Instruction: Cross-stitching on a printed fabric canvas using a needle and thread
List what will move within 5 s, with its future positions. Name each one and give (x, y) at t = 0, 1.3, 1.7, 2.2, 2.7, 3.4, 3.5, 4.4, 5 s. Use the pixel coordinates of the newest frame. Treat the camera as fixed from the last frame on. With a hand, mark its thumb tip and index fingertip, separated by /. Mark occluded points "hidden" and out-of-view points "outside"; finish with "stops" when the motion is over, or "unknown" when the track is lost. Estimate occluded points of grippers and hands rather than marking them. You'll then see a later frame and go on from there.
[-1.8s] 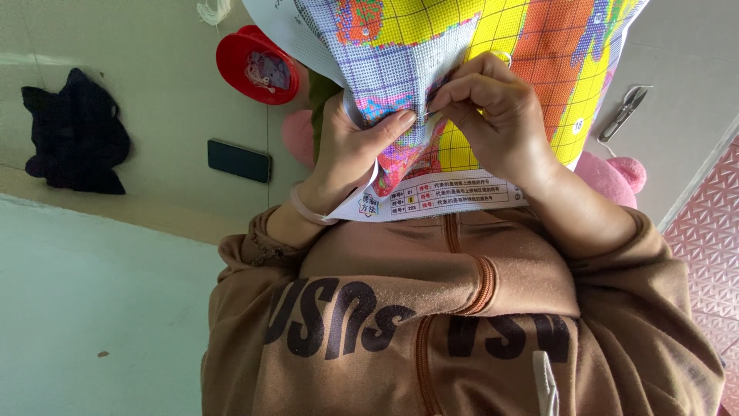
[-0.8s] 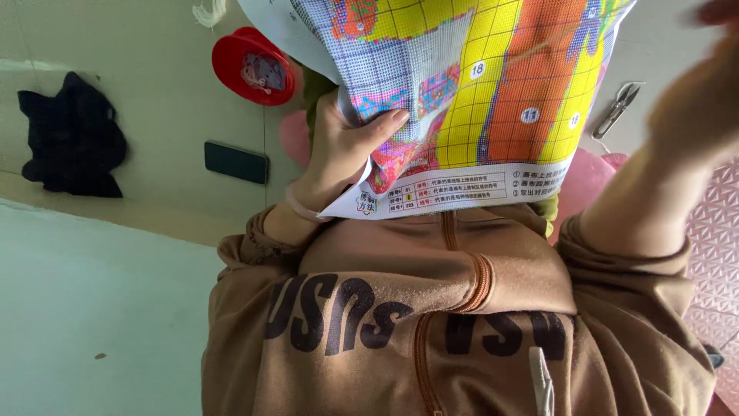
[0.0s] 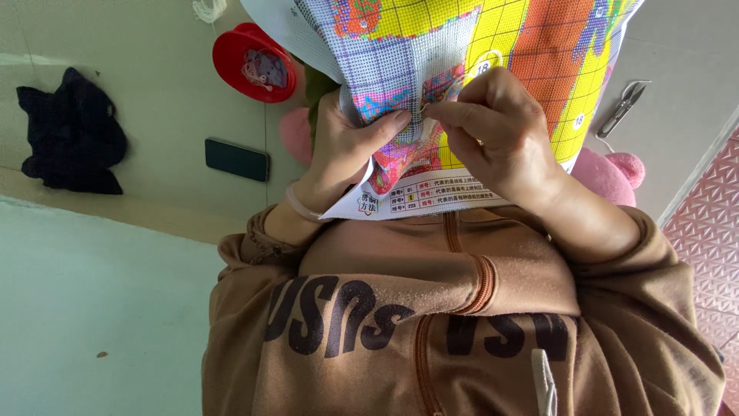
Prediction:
right hand: (449, 114)/(431, 107) (437, 100)/(433, 106) (435, 101)/(431, 106) (420, 117)/(407, 121) outside/(697, 8) (444, 117)/(431, 108) (448, 118)/(430, 107) (441, 100)/(435, 105) (437, 100)/(433, 106)

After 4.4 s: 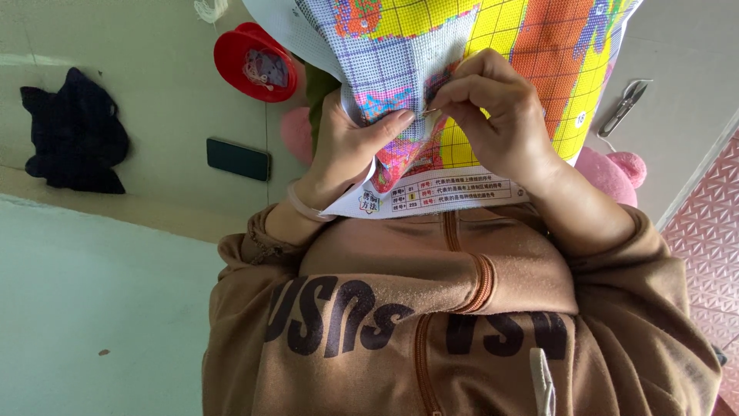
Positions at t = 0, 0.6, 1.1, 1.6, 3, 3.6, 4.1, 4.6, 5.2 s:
left hand: (411, 110)/(403, 101) (412, 111)/(404, 101) (413, 118)/(412, 97) (411, 107)/(405, 103) (412, 110)/(406, 101) (416, 113)/(406, 109) (413, 108)/(412, 88) (409, 111)/(407, 93) (407, 111)/(402, 101)
right hand: (441, 99)/(435, 104) (438, 99)/(434, 105) (425, 117)/(415, 122) outside/(660, 12) (443, 99)/(436, 106) (438, 99)/(435, 106) (436, 126)/(438, 126) (566, 112)/(537, 81) (436, 133)/(426, 122)

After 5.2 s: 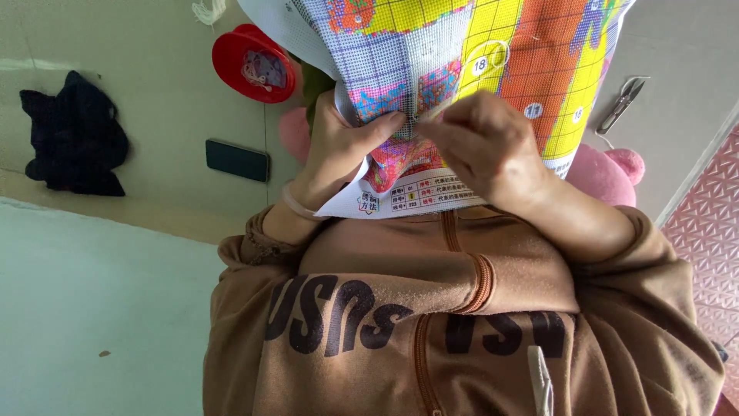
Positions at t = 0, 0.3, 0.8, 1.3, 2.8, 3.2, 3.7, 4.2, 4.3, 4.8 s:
right hand: (433, 136)/(422, 126) (447, 120)/(427, 111) (444, 119)/(426, 111) (435, 103)/(431, 112) (500, 40)/(508, 58) (450, 117)/(436, 112) (445, 123)/(427, 115) (444, 125)/(425, 113) (443, 126)/(425, 113) (439, 106)/(431, 110)

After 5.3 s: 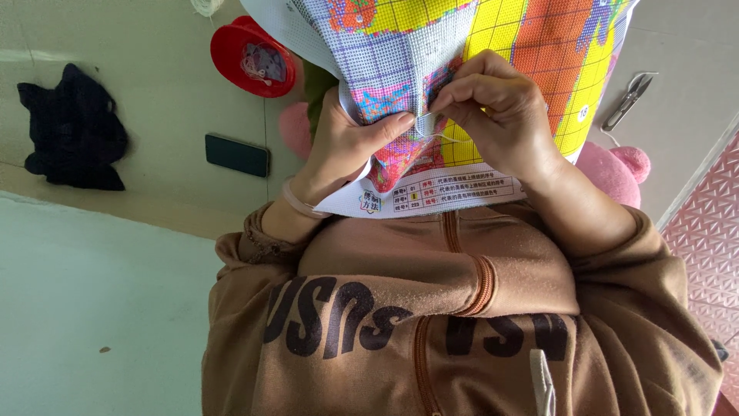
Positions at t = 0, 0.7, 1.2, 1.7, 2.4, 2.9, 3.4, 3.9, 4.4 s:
needle with white thread: (426, 113) hidden hidden (436, 126) (420, 113) (420, 133) (410, 133) stops
left hand: (413, 114)/(404, 89) (407, 110)/(395, 104) (405, 106)/(401, 79) (406, 109)/(402, 88) (407, 113)/(400, 80) (410, 106)/(397, 84) (410, 100)/(402, 73) (410, 103)/(396, 74) (411, 105)/(398, 82)
right hand: (439, 101)/(435, 108) (416, 128)/(410, 127) (580, 213)/(584, 203) (460, 121)/(452, 126) (450, 119)/(431, 110) (426, 131)/(436, 127) (416, 139)/(421, 135) (413, 136)/(424, 138) (417, 128)/(426, 134)

